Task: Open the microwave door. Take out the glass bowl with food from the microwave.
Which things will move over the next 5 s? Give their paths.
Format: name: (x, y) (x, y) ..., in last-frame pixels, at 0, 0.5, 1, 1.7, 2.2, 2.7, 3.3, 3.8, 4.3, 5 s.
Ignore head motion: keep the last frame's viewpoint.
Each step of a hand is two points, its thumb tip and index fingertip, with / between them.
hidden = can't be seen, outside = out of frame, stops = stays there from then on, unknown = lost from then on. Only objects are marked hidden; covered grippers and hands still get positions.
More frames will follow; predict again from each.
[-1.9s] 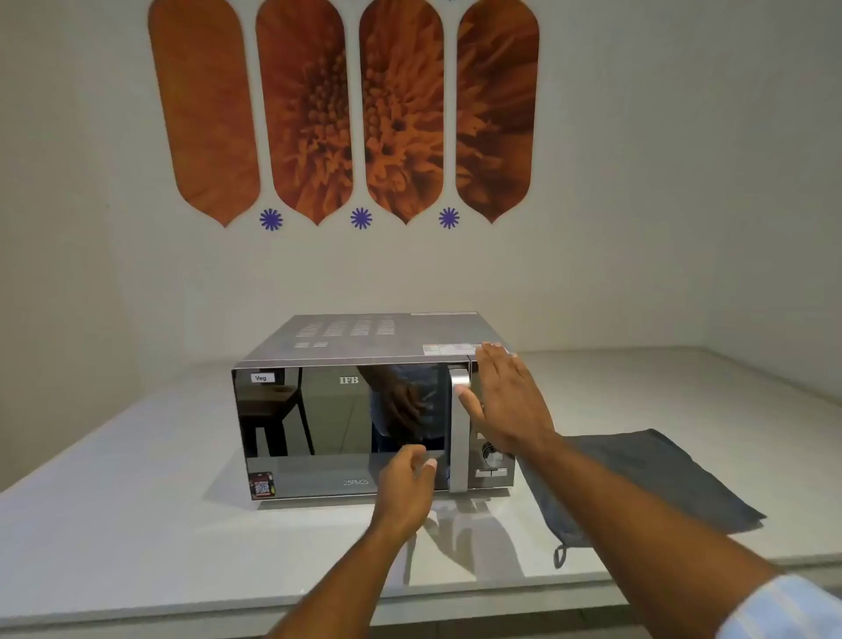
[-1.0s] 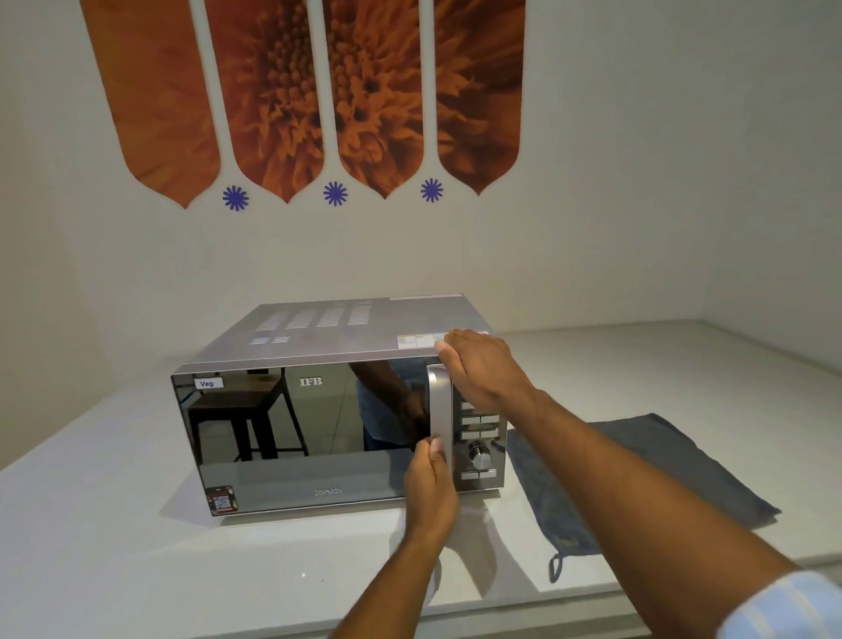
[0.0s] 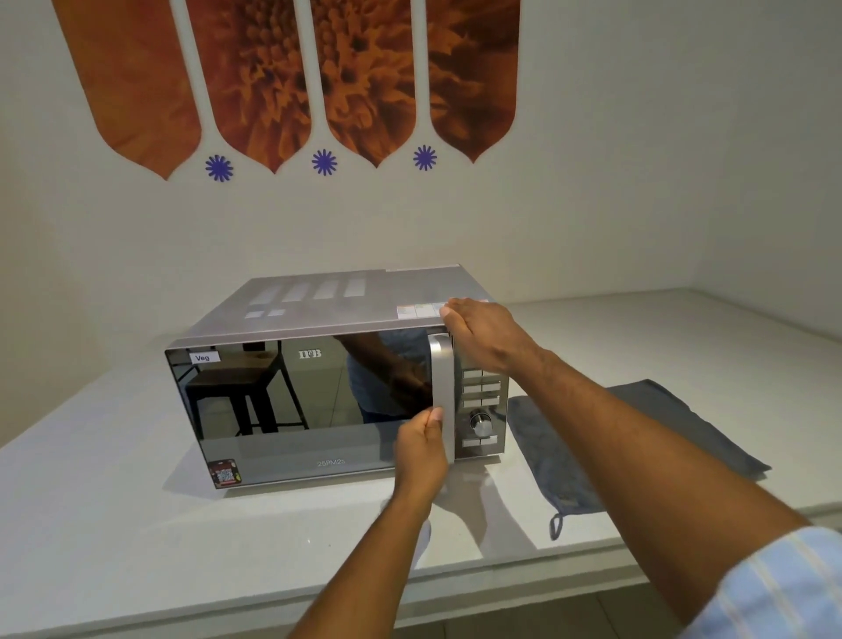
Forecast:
mirrored microwave door: (318, 408) (305, 435) (280, 474) (176, 565) outside outside (116, 561) (82, 553) stops
left hand: (433, 407)/(451, 422) (421, 465)/(447, 477) (377, 537)/(404, 563) outside outside outside (221, 562)/(213, 518) (160, 567)/(142, 521) (274, 440)/(260, 415) (300, 370)/(315, 372)
right hand: (450, 305)/(447, 323) (444, 306)/(442, 311) (431, 336)/(444, 322) (358, 513)/(346, 509) (319, 611)/(325, 546) (329, 586)/(343, 513) (365, 459)/(371, 427) (344, 440)/(351, 415) (360, 396)/(368, 377) (358, 354)/(366, 347)

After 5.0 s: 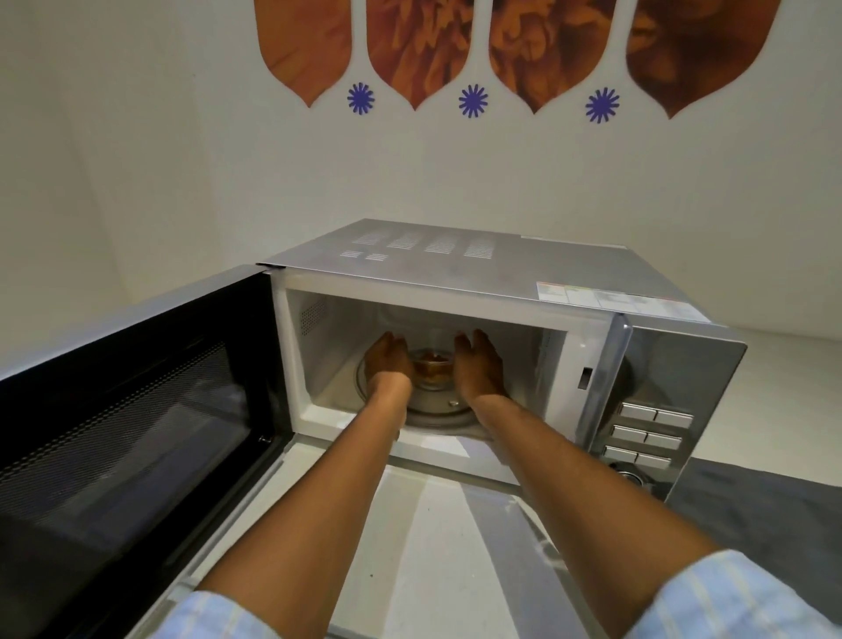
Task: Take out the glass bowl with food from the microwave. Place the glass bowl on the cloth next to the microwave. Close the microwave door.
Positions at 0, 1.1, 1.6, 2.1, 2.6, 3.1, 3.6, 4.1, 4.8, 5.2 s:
glass bowl with orange food: (432, 365) (427, 458) (620, 635) outside outside outside outside outside stops
left hand: (390, 337)/(406, 344) (382, 449)/(389, 422) (548, 572)/(544, 527) (813, 557)/(784, 528) (821, 503)/(811, 502) (800, 501)/(796, 507) (785, 508)/(775, 496) (808, 521)/(760, 486) (558, 397)/(529, 351) (401, 337)/(388, 298)
right hand: (462, 335)/(474, 329) (485, 445)/(463, 427) (737, 637)/(690, 564) outside outside outside outside outside (645, 309)/(680, 264) (555, 331)/(582, 300)

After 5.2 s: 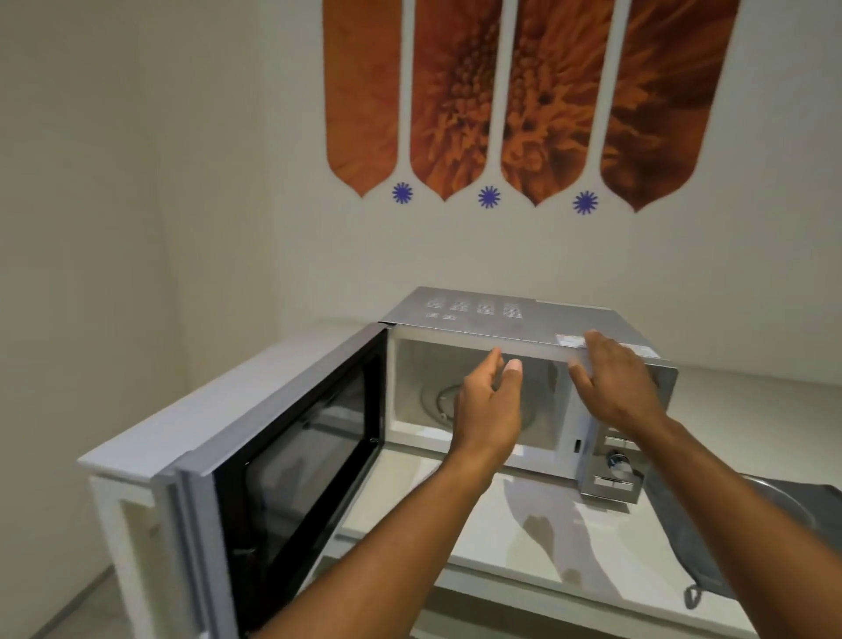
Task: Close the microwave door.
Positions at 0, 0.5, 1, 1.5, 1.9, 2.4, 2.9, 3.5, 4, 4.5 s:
mirrored microwave door: (309, 461) (309, 461) (309, 461) (324, 471) (392, 480) (463, 450) (479, 425) (481, 408) stops
left hand: (516, 360)/(494, 343) (459, 314)/(430, 291) (337, 332)/(317, 306) (340, 384)/(336, 392) (423, 384)/(392, 418) (508, 392)/(478, 375) (523, 398)/(510, 344) (534, 393)/(516, 336) stops
right hand: (575, 363)/(588, 345) (576, 386)/(593, 349) (579, 390)/(595, 349) (575, 390)/(592, 346) (574, 378)/(591, 344) (584, 357)/(591, 349) (579, 334)/(587, 346) (578, 364)/(599, 373) (578, 360)/(593, 368) (577, 358)/(590, 362)

